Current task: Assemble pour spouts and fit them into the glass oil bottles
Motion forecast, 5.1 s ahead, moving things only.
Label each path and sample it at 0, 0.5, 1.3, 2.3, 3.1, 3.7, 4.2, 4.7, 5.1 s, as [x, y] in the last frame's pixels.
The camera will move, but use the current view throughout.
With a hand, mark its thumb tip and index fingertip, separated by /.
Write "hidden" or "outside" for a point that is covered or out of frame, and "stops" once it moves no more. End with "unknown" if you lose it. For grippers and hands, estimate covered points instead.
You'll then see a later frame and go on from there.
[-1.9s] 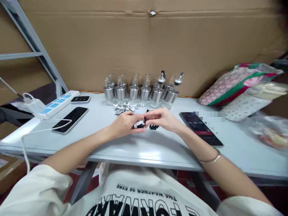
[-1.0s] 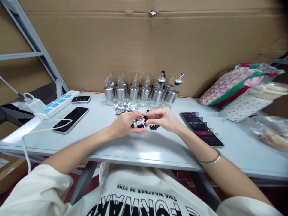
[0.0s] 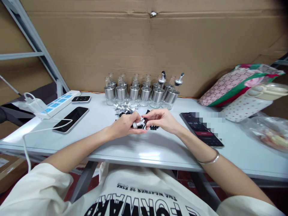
silver pour spout with black stopper: [139, 124] [139, 123] [139, 126] [140, 128] [141, 125] [139, 120] [138, 113] [145, 103] [152, 93]
left hand: [146, 131]/[135, 123] [147, 130]/[135, 124] [147, 134]/[135, 127] [147, 136]/[136, 129] [143, 129]/[141, 122] [143, 125]/[141, 119] [138, 117]/[138, 110] [139, 114]/[139, 104] [136, 118]/[139, 110]
right hand: [145, 126]/[142, 118] [145, 125]/[142, 117] [145, 127]/[142, 120] [145, 129]/[143, 123] [146, 127]/[145, 121] [146, 122]/[146, 118] [145, 112]/[143, 110] [146, 89]/[146, 85] [145, 87]/[147, 82]

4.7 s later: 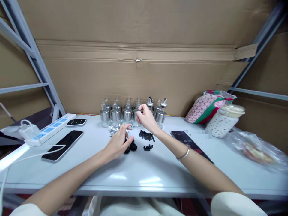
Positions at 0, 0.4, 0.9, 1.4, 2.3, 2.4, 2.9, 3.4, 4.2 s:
silver pour spout with black stopper: [137, 126] [141, 117] [148, 106] [152, 118] [171, 128] [171, 128] [168, 120] [143, 130] [143, 140]
glass oil bottle with steel sleeve: [137, 117] [137, 115] [136, 122] [140, 150] [140, 152] [139, 152] [140, 152] [140, 151] [144, 158]
left hand: [132, 136]/[132, 126] [130, 139]/[132, 131] [138, 142]/[129, 122] [144, 168]/[141, 147] [145, 169]/[141, 146] [145, 168]/[142, 146] [145, 168]/[142, 147] [144, 168]/[142, 148] [146, 177]/[146, 156]
right hand: [137, 113]/[137, 109] [137, 109]/[138, 106] [134, 109]/[139, 111] [141, 105]/[140, 106] [166, 119]/[165, 120] [168, 124]/[169, 123] [168, 123]/[164, 121] [130, 117]/[141, 125] [127, 122]/[138, 134]

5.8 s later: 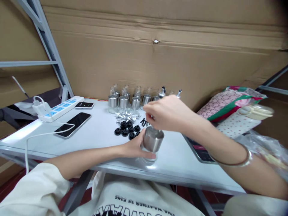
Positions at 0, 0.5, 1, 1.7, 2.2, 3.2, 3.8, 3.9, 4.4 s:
glass oil bottle with steel sleeve: [153, 140] [147, 103] [146, 105] stops
left hand: [156, 159]/[153, 132] [153, 149]/[153, 137] [151, 149]/[153, 138] [143, 133]/[146, 134] [133, 124]/[132, 120] [135, 125]/[132, 125] stops
right hand: [152, 113]/[155, 117] [146, 83]/[146, 85] [142, 90]/[143, 90] [154, 111]/[152, 112] [159, 121]/[157, 123] [155, 120]/[151, 122] [141, 123]/[138, 123] [139, 123]/[136, 123] [138, 122]/[136, 123]

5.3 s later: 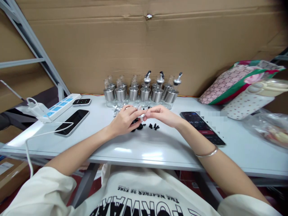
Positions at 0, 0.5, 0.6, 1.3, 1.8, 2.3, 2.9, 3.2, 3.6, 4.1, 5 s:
silver spout body: [141, 117] [141, 115] [141, 115] [141, 115] [142, 114] [141, 115] [142, 116] [143, 120] [142, 121] [156, 117] [162, 116]
left hand: [140, 119]/[145, 114] [136, 126]/[143, 121] [136, 126]/[143, 122] [136, 124]/[144, 120] [136, 124]/[144, 120] [135, 126]/[143, 122] [135, 129]/[145, 126] [136, 131]/[146, 128] [135, 130]/[144, 126] [134, 116]/[140, 106] [140, 125]/[142, 120]
right hand: [145, 116]/[144, 121] [147, 124]/[144, 125] [146, 122]/[144, 124] [146, 111]/[147, 109] [145, 112]/[148, 110] [144, 115]/[148, 113] [147, 112]/[141, 112] [146, 114]/[141, 118] [142, 119]/[137, 118] [157, 94]/[158, 103] [163, 119]/[162, 118]

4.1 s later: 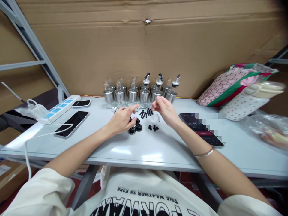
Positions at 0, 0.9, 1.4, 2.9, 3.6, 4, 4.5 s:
silver spout body: [156, 118] [162, 117] [161, 113] [150, 115] [161, 113] [161, 110] [161, 106]
black spout lever: hidden hidden hidden [142, 113] hidden hidden [168, 104]
black ribbed stopper: hidden hidden hidden hidden [137, 122] [137, 121] [139, 117]
left hand: [134, 117]/[139, 107] [140, 126]/[142, 121] [138, 125]/[141, 119] [142, 120]/[142, 111] [133, 121]/[139, 121] [134, 121]/[137, 121] [136, 118]/[137, 121]
right hand: [156, 96]/[157, 105] [162, 120]/[161, 120] [159, 116]/[161, 116] [145, 115]/[146, 118] [159, 117]/[161, 116] [156, 112]/[159, 116] [157, 95]/[153, 107]

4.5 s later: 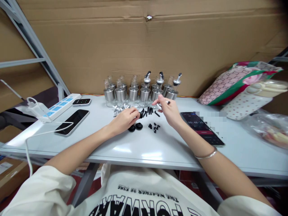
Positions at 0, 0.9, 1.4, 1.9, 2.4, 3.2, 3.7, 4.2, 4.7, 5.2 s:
silver spout body: [162, 105] [149, 116] [149, 115] [147, 115] [145, 114] [141, 116] stops
black ribbed stopper: [139, 116] [146, 121] [146, 120] [144, 122] [141, 120] stops
left hand: [136, 117]/[137, 119] [140, 121]/[144, 119] [143, 125]/[150, 113] [141, 127]/[147, 117] [138, 124]/[145, 114] [138, 122]/[142, 116] stops
right hand: [158, 94]/[153, 106] [146, 107]/[141, 115] [146, 105]/[148, 113] [146, 110]/[146, 114] [145, 123]/[144, 112] [159, 126]/[159, 125] [163, 123]/[162, 122] [161, 125]/[161, 122] [162, 126]/[157, 124] [161, 123]/[160, 122]

